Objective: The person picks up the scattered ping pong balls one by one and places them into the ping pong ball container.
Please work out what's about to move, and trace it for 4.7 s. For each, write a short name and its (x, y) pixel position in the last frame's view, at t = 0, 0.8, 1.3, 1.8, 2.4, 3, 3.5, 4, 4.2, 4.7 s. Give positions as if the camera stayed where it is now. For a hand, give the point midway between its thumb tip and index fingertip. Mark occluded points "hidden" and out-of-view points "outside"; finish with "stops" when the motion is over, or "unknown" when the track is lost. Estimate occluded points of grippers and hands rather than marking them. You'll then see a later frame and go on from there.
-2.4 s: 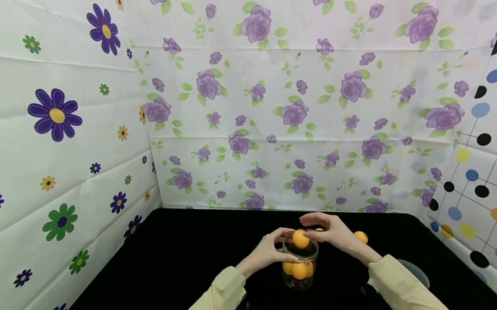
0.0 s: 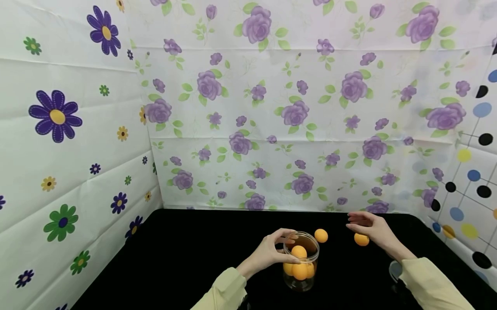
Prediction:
right hand: (345, 218) (349, 220) (353, 222) (356, 224) (357, 226) (357, 229) (356, 232) (355, 232) stops

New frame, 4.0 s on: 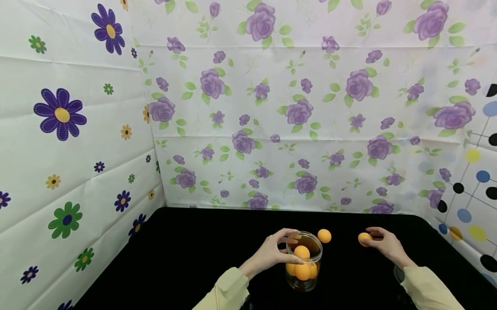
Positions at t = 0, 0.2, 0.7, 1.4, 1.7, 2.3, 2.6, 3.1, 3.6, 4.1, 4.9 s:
orange ping pong ball: (365, 239) (365, 240) (365, 240) (364, 240) (361, 238) (357, 234) (353, 233) (348, 230) (343, 229) (338, 228) (329, 225)
right hand: (359, 233) (358, 234) (357, 235) (357, 235) (355, 234) (350, 230) (345, 228) (341, 225) (336, 223) (330, 222) (323, 220)

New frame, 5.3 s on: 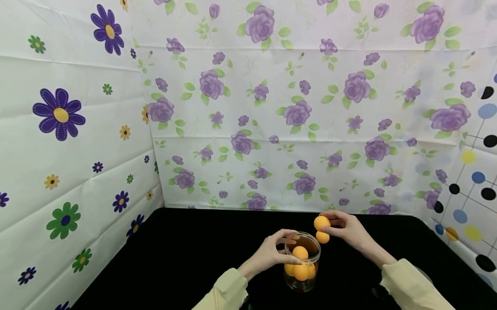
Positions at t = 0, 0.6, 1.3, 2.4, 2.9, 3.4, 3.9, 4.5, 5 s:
orange ping pong ball: (322, 224) (318, 224) (311, 225) (301, 234) (293, 252) stops
right hand: (316, 219) (312, 220) (305, 220) (298, 226) (299, 225) (302, 224) (304, 224) (309, 224) (314, 226)

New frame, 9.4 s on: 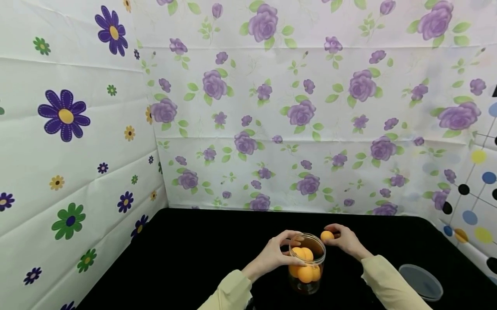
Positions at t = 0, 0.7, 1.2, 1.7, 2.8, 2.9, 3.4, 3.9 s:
orange ping pong ball: (327, 237) (328, 237) (329, 234) hidden (324, 223) (323, 223) (320, 222) (318, 225)

